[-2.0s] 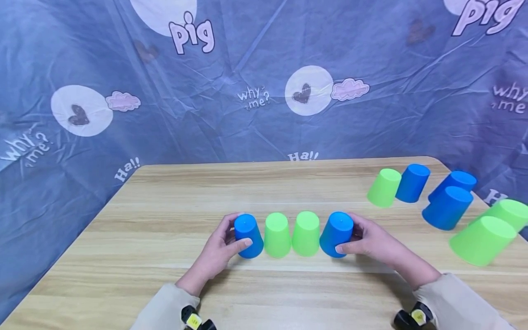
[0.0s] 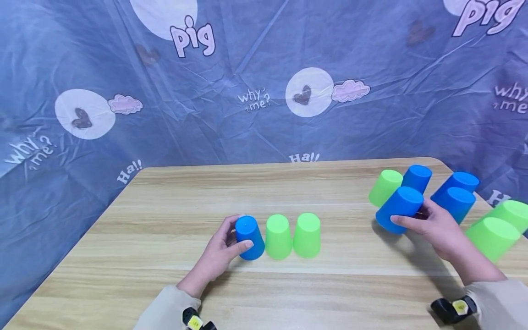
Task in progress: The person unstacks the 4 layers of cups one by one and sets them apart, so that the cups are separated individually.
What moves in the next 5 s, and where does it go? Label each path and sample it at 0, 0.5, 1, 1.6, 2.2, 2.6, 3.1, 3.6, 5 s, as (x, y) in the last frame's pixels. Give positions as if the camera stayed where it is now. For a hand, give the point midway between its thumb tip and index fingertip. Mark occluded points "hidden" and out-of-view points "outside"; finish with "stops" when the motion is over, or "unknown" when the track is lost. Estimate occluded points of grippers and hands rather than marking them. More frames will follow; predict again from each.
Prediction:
blue plastic cup: (399, 210) (411, 207) (415, 208) (415, 209) (413, 211) stops
right hand: (409, 207) (424, 207) (428, 207) (429, 206) (427, 210) (427, 207) (437, 190) (417, 174) (310, 221)

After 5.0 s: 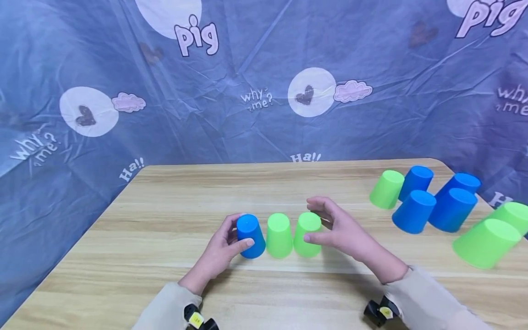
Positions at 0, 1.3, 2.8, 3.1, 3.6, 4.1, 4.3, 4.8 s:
green plastic cup: (308, 235) (308, 233) (347, 222) (359, 225) (384, 230) (409, 237) (419, 237) (435, 240)
right hand: (312, 220) (308, 232) (352, 216) (364, 219) (391, 224) (414, 234) (423, 235) (442, 235)

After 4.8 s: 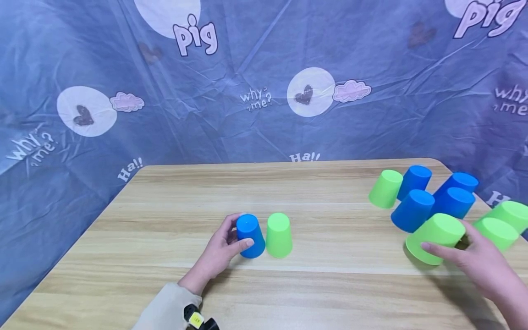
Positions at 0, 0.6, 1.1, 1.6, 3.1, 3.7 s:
right hand: (442, 235) (447, 237) (447, 237) (446, 237) (449, 200) (394, 192)

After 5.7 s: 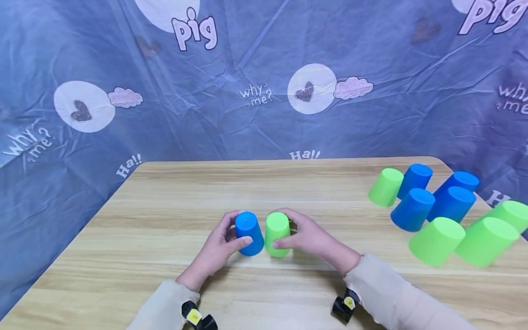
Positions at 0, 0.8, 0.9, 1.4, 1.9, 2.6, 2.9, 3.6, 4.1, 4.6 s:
green plastic cup: (277, 234) (278, 233) (279, 232) (297, 214) (326, 189) (338, 176) (342, 175) (348, 177) stops
right hand: (275, 232) (276, 232) (277, 229) (299, 210) (329, 185) (344, 170) (350, 169) (356, 171) unknown

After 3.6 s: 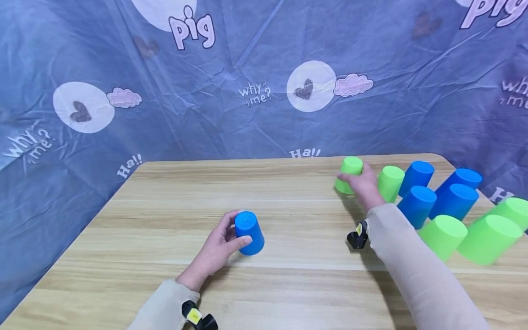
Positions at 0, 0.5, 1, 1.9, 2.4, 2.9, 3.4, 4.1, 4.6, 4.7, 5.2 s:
blue plastic cup: (249, 233) (249, 233) (249, 233) (249, 232) (249, 232) (249, 232) (257, 230) (287, 224) (306, 219) (311, 218) (331, 214)

